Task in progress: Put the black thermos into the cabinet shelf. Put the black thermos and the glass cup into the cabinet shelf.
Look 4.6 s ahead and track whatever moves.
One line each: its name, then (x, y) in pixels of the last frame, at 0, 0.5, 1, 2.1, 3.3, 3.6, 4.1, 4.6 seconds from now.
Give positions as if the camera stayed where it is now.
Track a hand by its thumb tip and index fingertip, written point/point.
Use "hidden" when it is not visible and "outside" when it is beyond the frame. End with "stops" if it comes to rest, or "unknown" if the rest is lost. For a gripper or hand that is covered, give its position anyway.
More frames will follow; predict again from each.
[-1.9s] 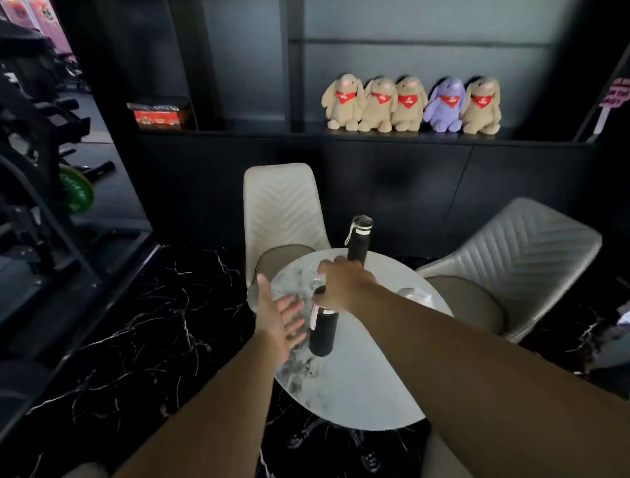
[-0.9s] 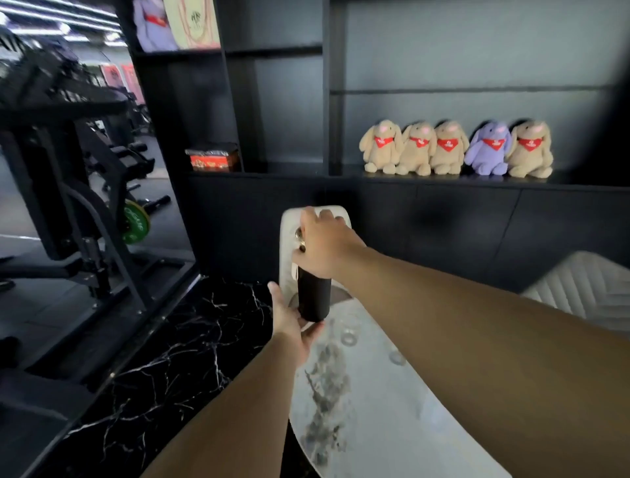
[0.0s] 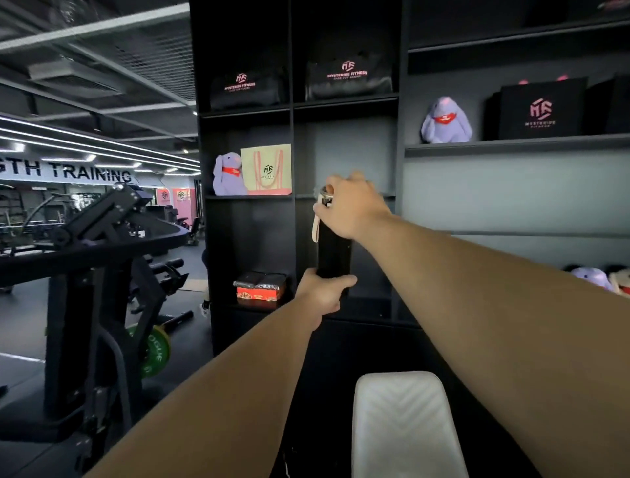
black thermos with loop strap: (334, 246) (324, 199) (307, 181) stops
left hand: (354, 277)/(336, 271) (331, 220)/(318, 217) (311, 197)/(304, 198) (310, 189)/(306, 188) (330, 193)/(340, 205) (377, 237)/(390, 260) (520, 401)/(537, 440) outside
right hand: (316, 202)/(328, 186) (315, 171)/(322, 163) (294, 161)/(302, 153) (307, 166)/(314, 155) (335, 187)/(344, 186) (385, 231)/(399, 227) (575, 456)/(615, 466) outside

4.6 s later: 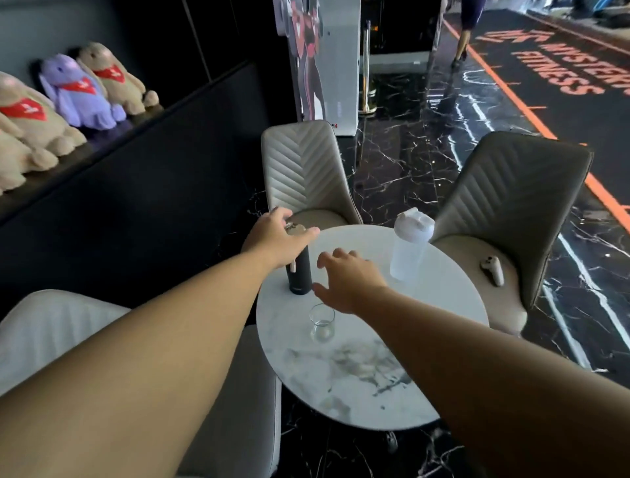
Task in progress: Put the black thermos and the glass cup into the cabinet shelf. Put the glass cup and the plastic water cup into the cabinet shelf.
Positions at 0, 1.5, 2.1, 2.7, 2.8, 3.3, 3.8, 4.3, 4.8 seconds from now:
black thermos with beige strap: (298, 262) outside hidden hidden hidden hidden hidden hidden hidden
small clear glass cup: (322, 322) (26, 246) hidden hidden hidden hidden hidden hidden hidden
left hand: (319, 229)/(293, 215) outside unknown
right hand: (310, 285)/(320, 264) outside/(15, 225) unknown

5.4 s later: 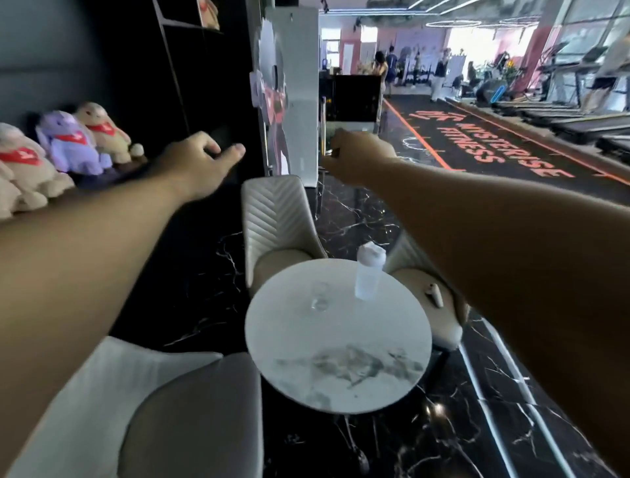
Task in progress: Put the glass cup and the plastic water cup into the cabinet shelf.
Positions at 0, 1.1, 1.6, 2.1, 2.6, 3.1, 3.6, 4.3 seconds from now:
small clear glass cup: (320, 296) (324, 293) (305, 286) (96, 171) hidden hidden hidden hidden
translucent plastic shaker bottle: (369, 272) (368, 274) (355, 275) (203, 173) hidden hidden hidden hidden
left hand: (252, 151)/(231, 163) (335, 295)/(319, 280) (307, 282)/(297, 273) (111, 165)/(86, 160) unknown
right hand: (324, 161)/(338, 153) (359, 270)/(362, 246) (344, 270)/(343, 246) (174, 165)/(171, 123) unknown

